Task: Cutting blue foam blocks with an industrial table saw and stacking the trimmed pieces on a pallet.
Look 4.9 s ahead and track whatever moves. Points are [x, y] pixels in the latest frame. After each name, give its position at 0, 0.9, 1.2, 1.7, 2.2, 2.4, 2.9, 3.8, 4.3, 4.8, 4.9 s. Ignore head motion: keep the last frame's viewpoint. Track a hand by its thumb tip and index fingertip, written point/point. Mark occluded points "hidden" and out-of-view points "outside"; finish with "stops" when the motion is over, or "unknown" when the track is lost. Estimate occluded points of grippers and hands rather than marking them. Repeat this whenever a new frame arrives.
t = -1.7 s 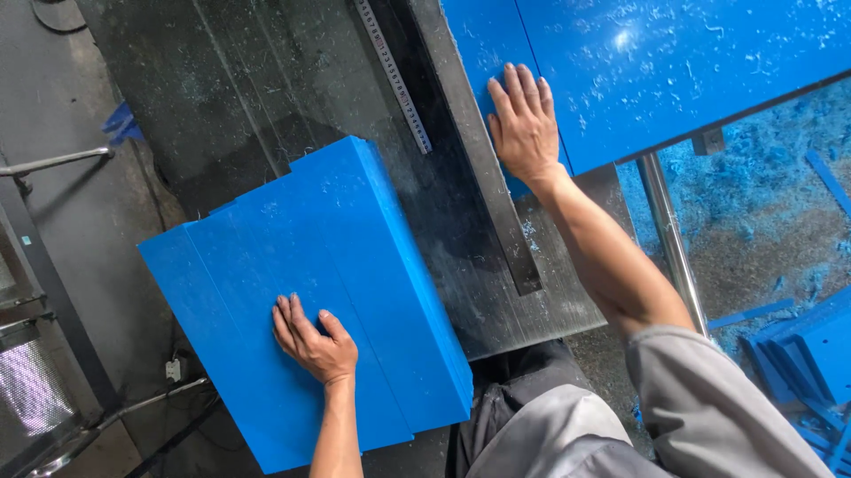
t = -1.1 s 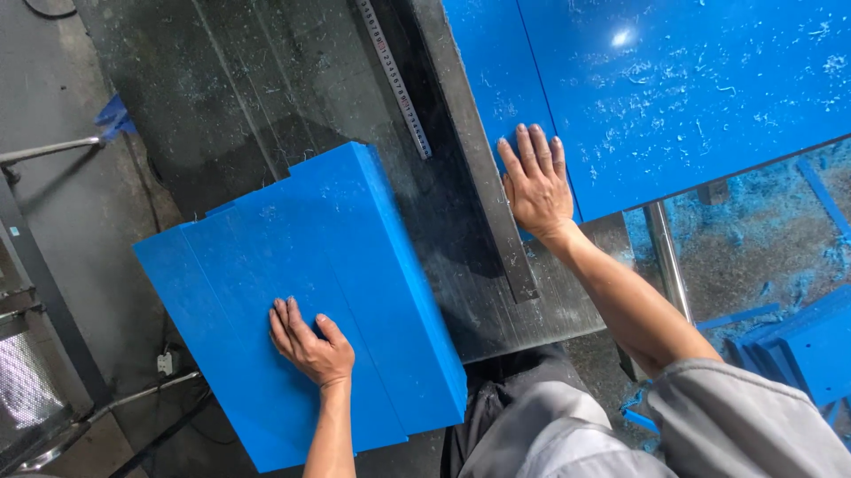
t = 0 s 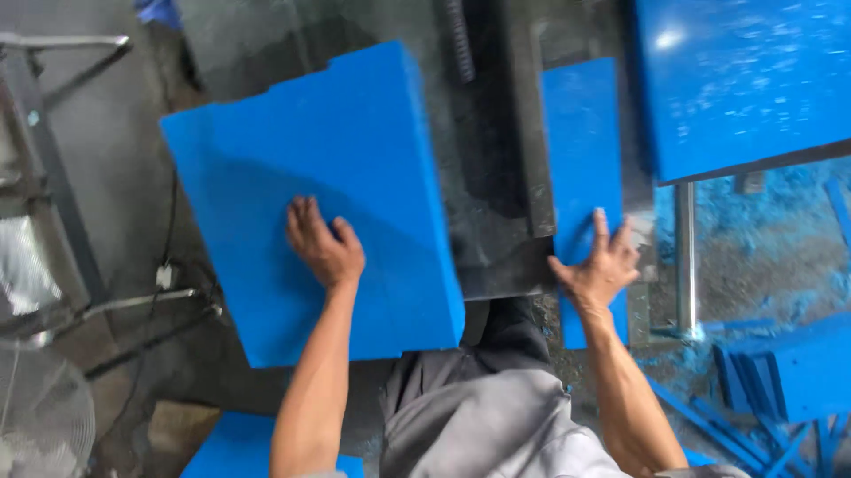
blue foam strip: [585, 193] [333, 246] [275, 236] [270, 232] [260, 239] [262, 238] [257, 228] [235, 232] stops
left hand: [332, 218]/[308, 198] [263, 248]/[260, 229] [238, 254]/[248, 227] [247, 244]/[261, 222] [235, 239]/[235, 208] [238, 238]/[236, 209] [251, 253]/[269, 234] [259, 252]/[224, 255] [255, 247]/[220, 251] stops
right hand: [551, 262]/[601, 213] [337, 303]/[354, 251] [279, 293]/[283, 253] [276, 300]/[265, 255] [288, 331]/[274, 292] [288, 330]/[275, 289] [294, 344]/[280, 300] [651, 214]/[672, 209] [658, 205]/[659, 216] [663, 205]/[664, 217] [666, 204]/[664, 216]

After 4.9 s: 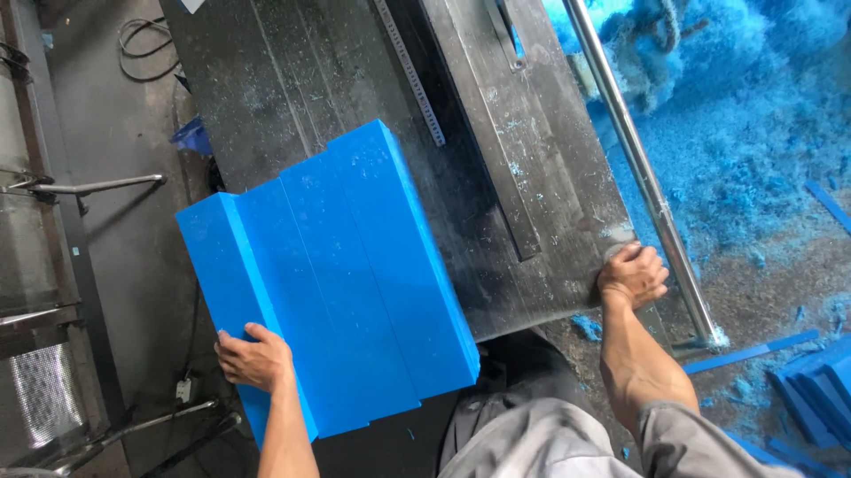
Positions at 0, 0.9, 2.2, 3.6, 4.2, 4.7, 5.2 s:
right hand: [634, 243]/[638, 255] [637, 250]/[641, 260] [639, 252]/[643, 263] [642, 255]/[645, 266] [637, 251]/[650, 248] [512, 89]/[509, 72] [506, 119]/[503, 91]

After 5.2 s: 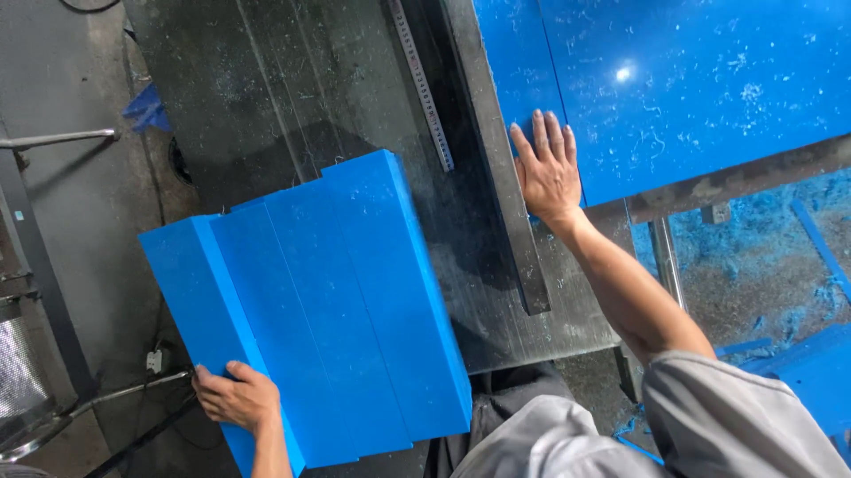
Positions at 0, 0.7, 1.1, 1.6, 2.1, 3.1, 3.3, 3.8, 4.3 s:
blue foam strip: [524, 86] [523, 108] [540, 194] [575, 271] [578, 397] [337, 321] [348, 324] [347, 297] [347, 297]
stack of blue foam strips: [214, 341] [214, 341] [214, 341] [214, 341] [214, 341] [214, 341] [214, 341] [214, 341] [288, 338]
left hand: [229, 362]/[196, 367] [222, 359]/[189, 365] [215, 353]/[183, 356] [236, 344]/[196, 352] [259, 357]/[224, 329] [262, 368]/[247, 335] [256, 374]/[242, 336] [245, 361]/[250, 334] [190, 212]/[221, 201]
right hand: [515, 155]/[514, 123] [526, 212]/[523, 180] [545, 310]/[544, 281] [546, 341]/[591, 296] outside/[602, 453] [319, 387]/[308, 363] [333, 399]/[337, 362] [352, 418]/[358, 401] [395, 425]/[380, 411]

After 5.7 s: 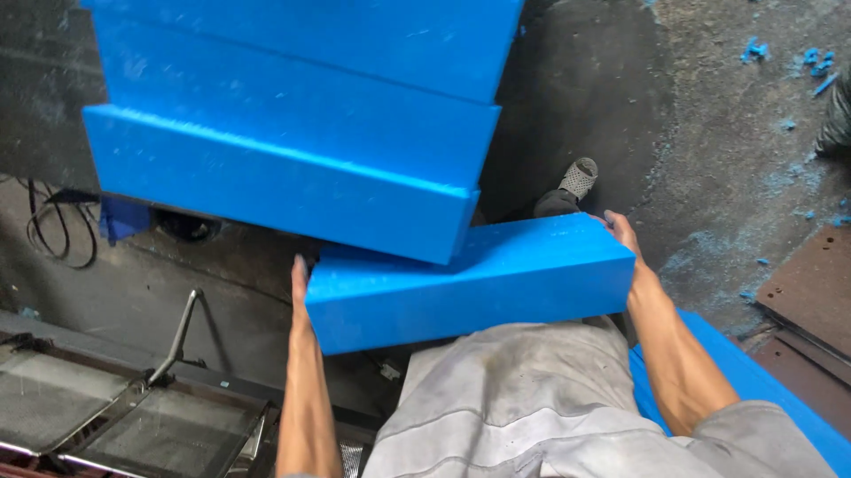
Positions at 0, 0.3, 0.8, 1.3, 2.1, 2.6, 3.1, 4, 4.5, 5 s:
stack of blue foam strips: [468, 283] [549, 238] outside outside outside outside outside outside outside outside
left hand: [299, 259]/[321, 252] [375, 218]/[393, 216] outside outside outside outside outside outside outside outside
right hand: [611, 213]/[582, 217] [676, 168]/[664, 169] outside outside outside outside outside outside unknown

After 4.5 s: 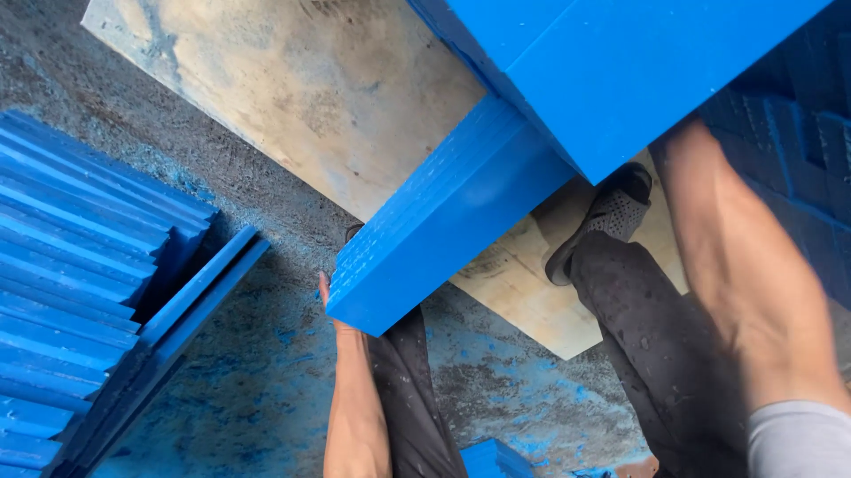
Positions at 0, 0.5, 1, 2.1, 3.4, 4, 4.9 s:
stack of blue foam strips: [452, 212] [426, 218] [454, 218] [463, 145] hidden hidden hidden
left hand: [320, 274]/[347, 256] [319, 268]/[343, 253] [341, 254]/[365, 246] [335, 206]/[363, 227] [234, 377]/[243, 379] [374, 450]/[385, 439] outside
right hand: [595, 136]/[565, 133] [542, 140]/[516, 127] [604, 120]/[571, 96] [569, 105]/[539, 105] [209, 122]/[215, 127] [168, 391]/[171, 388] outside

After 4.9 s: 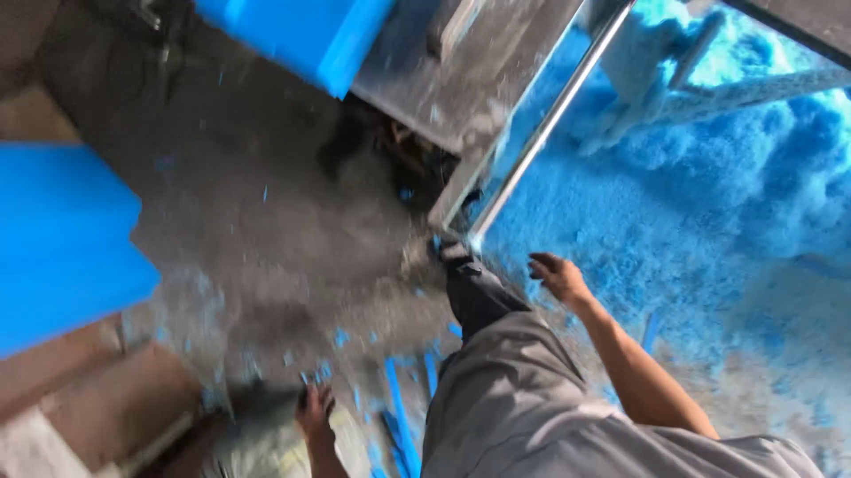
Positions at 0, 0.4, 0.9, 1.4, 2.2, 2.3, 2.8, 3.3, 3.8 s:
left hand: [310, 390]/[309, 383] [270, 247]/[273, 252] outside/[266, 4] outside outside outside outside outside outside
right hand: [532, 263]/[529, 256] [470, 169]/[475, 165] [423, 114]/[429, 117] [449, 56]/[456, 60] outside outside outside outside outside

